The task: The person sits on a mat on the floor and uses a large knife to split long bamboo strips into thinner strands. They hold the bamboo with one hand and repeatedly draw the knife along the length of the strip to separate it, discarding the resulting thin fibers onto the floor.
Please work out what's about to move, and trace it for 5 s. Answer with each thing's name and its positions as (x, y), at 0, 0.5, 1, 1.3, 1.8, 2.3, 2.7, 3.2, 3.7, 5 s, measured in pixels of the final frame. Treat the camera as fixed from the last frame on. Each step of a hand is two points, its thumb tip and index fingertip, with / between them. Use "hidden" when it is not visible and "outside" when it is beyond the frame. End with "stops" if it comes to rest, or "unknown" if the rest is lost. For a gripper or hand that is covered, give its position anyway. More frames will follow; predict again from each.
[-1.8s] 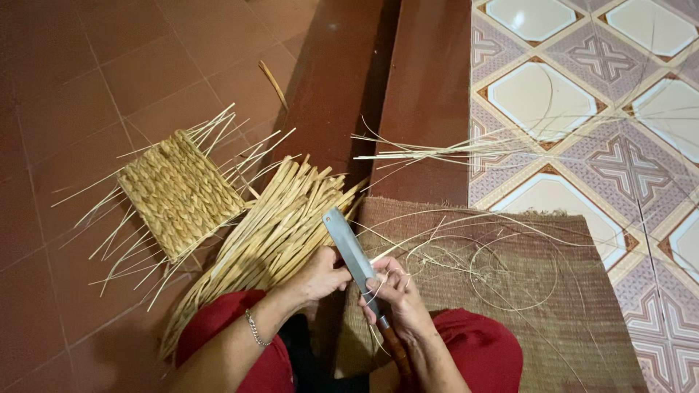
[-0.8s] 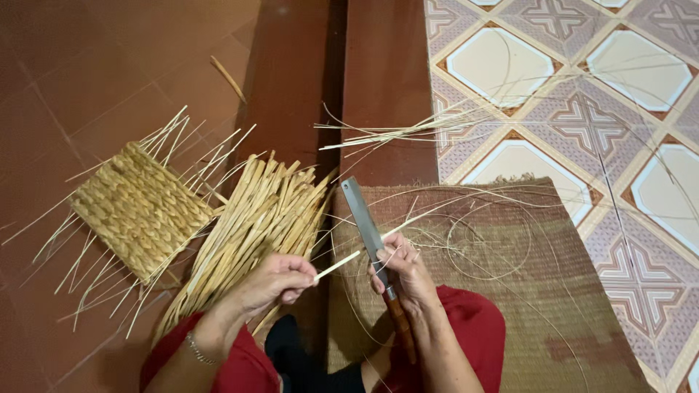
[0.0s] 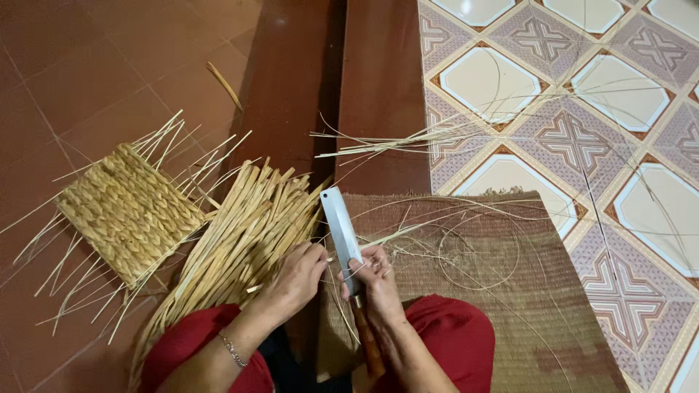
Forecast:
large knife with wooden handle: (352, 278) (373, 271) (391, 263) (403, 260) (359, 278) (351, 279) (358, 275) (377, 264) (379, 270) (411, 252)
long pale bamboo strip: (399, 233) (404, 230) (408, 232) (391, 237) (384, 222) (382, 237) (388, 234) (397, 233) (394, 226) (387, 229)
left hand: (326, 261)/(324, 260) (308, 266)/(310, 269) (283, 267)/(284, 269) (268, 265)/(269, 265) (309, 261)/(312, 261) (323, 269)/(324, 269) (325, 268)/(326, 270) (317, 269)/(317, 273) (320, 264)/(325, 255) (286, 254)/(287, 263)
right hand: (353, 259)/(358, 253) (374, 250)/(377, 243) (395, 242)/(396, 237) (408, 239)/(410, 237) (359, 261)/(353, 240) (348, 265)/(346, 251) (359, 259)/(358, 252) (377, 249)/(378, 244) (378, 251)/(379, 238) (414, 240)/(418, 224)

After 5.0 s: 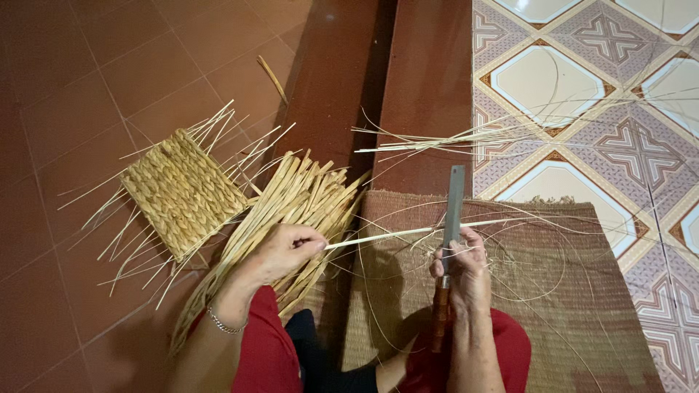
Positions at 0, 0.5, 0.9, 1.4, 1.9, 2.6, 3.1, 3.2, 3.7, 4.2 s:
large knife with wooden handle: (448, 254) (443, 260) (401, 269) (391, 272) (380, 274) (398, 268) (379, 280) (374, 279) (378, 277) (421, 267)
long pale bamboo strip: (426, 229) (396, 207) (432, 219) (421, 240) (410, 244) (428, 239) (411, 242) (409, 243) (407, 240) (437, 237)
left hand: (323, 244)/(323, 252) (302, 224)/(304, 228) (345, 240)/(347, 238) (362, 263)/(362, 261) (373, 264)/(375, 262) (363, 266)/(361, 266) (364, 268)/(366, 260) (366, 269)/(368, 258) (366, 267)/(370, 263) (355, 267)/(354, 265)
right hand: (453, 242)/(458, 228) (448, 246)/(443, 223) (400, 253)/(393, 238) (393, 260)/(387, 245) (383, 265)/(379, 253) (405, 257)/(400, 251) (380, 271)/(380, 259) (377, 272)/(378, 259) (380, 269)/(380, 260) (421, 250)/(422, 244)

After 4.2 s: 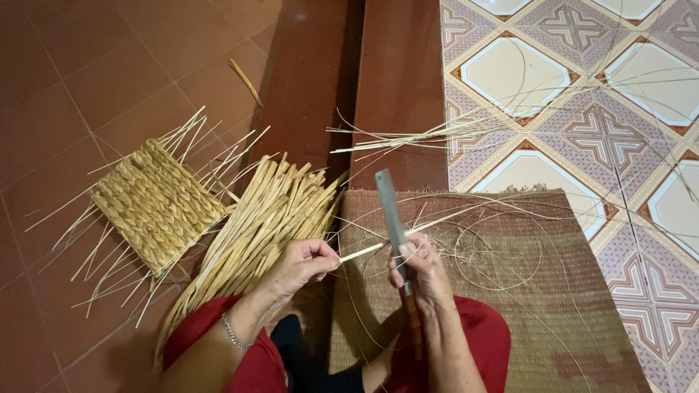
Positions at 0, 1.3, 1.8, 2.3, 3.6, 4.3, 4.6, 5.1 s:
large knife with wooden handle: (401, 262) (391, 259) (409, 260) (413, 256) (394, 262) (386, 262) (360, 275) (384, 262)
long pale bamboo strip: (415, 230) (420, 227) (399, 237) (382, 231) (343, 243) (312, 253) (270, 274) (318, 253)
left hand: (337, 266)/(335, 265) (319, 267)/(316, 268) (287, 258)/(283, 262) (247, 232)/(246, 222) (282, 248)/(275, 260) (307, 257)/(309, 257) (340, 252)/(334, 258) (311, 257)/(308, 264)
right hand: (400, 245)/(401, 239) (395, 250)/(396, 237) (412, 244)/(413, 233) (416, 236)/(418, 230) (397, 241)/(402, 235) (389, 243)/(393, 235) (361, 259)/(365, 249) (386, 245)/(391, 239)

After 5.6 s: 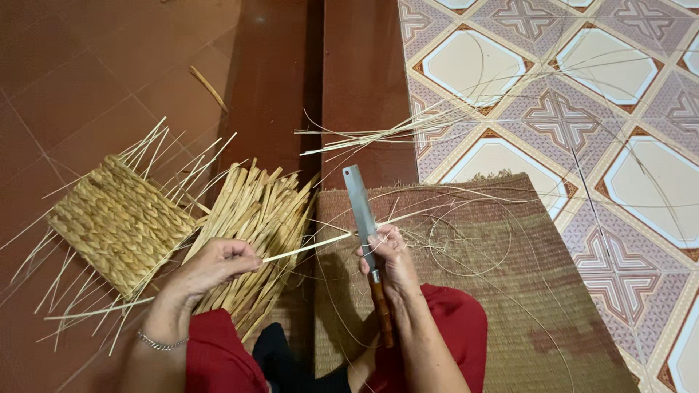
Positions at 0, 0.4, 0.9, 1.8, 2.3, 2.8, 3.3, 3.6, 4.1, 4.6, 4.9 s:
large knife with wooden handle: (370, 255) (374, 253) (348, 268) (367, 257) (387, 252) (397, 248) (352, 267) (346, 270) (366, 261) (382, 254) (394, 251)
long pale bamboo strip: (295, 252) (291, 252) (305, 259) (296, 262) (297, 259) (287, 252) (316, 255) (349, 241) (325, 253) (326, 247) (319, 248)
left hand: (258, 264)/(256, 270) (250, 264)/(245, 272) (302, 262)/(302, 263) (290, 267)/(289, 273) (267, 268)/(267, 271) (232, 269)/(233, 271) (303, 262)/(304, 263) (311, 263)/(310, 264) (294, 268)/(291, 272) (257, 270)/(256, 272) (243, 270)/(242, 275)
right hand: (372, 237)/(376, 229) (376, 233)/(379, 225) (348, 250)/(355, 240) (369, 240)/(373, 233) (389, 233)/(390, 226) (399, 228)/(403, 225) (353, 247)/(357, 240) (344, 252)/(351, 243) (368, 242)/(374, 234) (387, 236)/(393, 231) (398, 233)/(403, 229)

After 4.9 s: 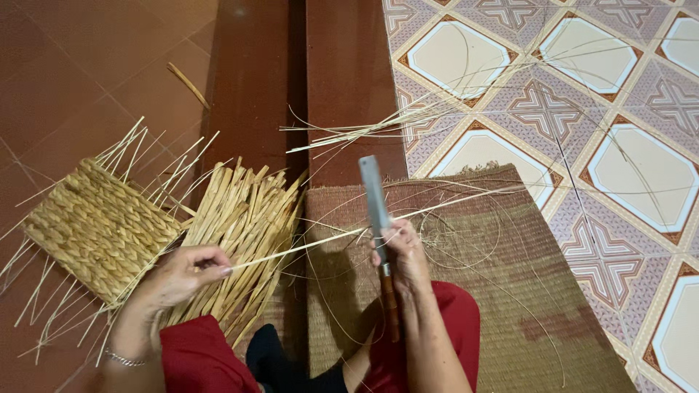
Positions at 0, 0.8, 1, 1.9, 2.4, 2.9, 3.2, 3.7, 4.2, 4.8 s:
large knife with wooden handle: (381, 247) (423, 237) (428, 238) (336, 267) (338, 264) (359, 254) (374, 246) (384, 242) (397, 238) (437, 231)
long pale bamboo strip: (306, 247) (304, 244) (299, 241) (332, 210) (360, 230) (369, 227) (353, 239) (355, 231) (345, 233) (325, 238)
left hand: (228, 273)/(227, 278) (176, 273)/(179, 275) (161, 276)/(162, 273) (283, 249)/(290, 247) (307, 265)/(308, 270) (288, 269)/(289, 274) (268, 271)/(268, 278) (243, 269)/(245, 273) (209, 270)/(210, 272) (171, 276)/(178, 273)
right hand: (385, 229)/(389, 224) (428, 220)/(432, 215) (435, 222)/(439, 216) (338, 259)/(332, 231) (340, 259)/(340, 247) (360, 247)/(363, 236) (378, 239)/(382, 229) (389, 231)/(392, 221) (401, 229)/(403, 221) (443, 220)/(446, 212)

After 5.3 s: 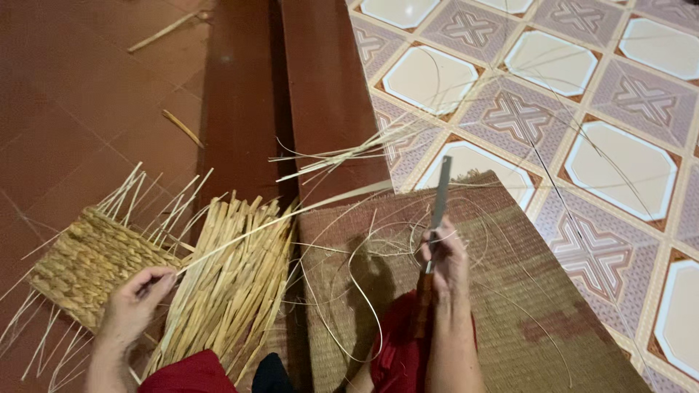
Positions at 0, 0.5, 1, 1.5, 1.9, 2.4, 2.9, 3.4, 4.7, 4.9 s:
large knife with wooden handle: (433, 246) (339, 285) (482, 199) (546, 80) (415, 216) (436, 217) (451, 218) (407, 233) (381, 256) (327, 271)
long pale bamboo strip: (278, 219) (352, 232) (324, 230) (306, 223) (353, 155) (367, 138) hidden hidden hidden hidden
thin curved bamboo strip: (409, 186) (409, 186) (409, 186) (409, 186) (409, 186) (409, 186) (412, 189) (429, 194) (346, 209) (350, 198)
left hand: (170, 283)/(176, 275) (290, 271)/(291, 274) (165, 319)/(173, 321) (192, 297)/(196, 302) (314, 200)/(319, 191) (332, 174)/(335, 155) (323, 234)/(330, 238) (338, 221)/(342, 213) (274, 271)/(279, 268) (279, 275)/(284, 271)
right hand: (440, 227)/(434, 214) (338, 276)/(330, 247) (487, 199)/(493, 171) (559, 72)/(565, 47) (416, 190)/(412, 190) (443, 195)/(438, 194) (462, 197)/(459, 197) (407, 211)/(396, 200) (376, 230)/(365, 214) (322, 259)/(314, 240)

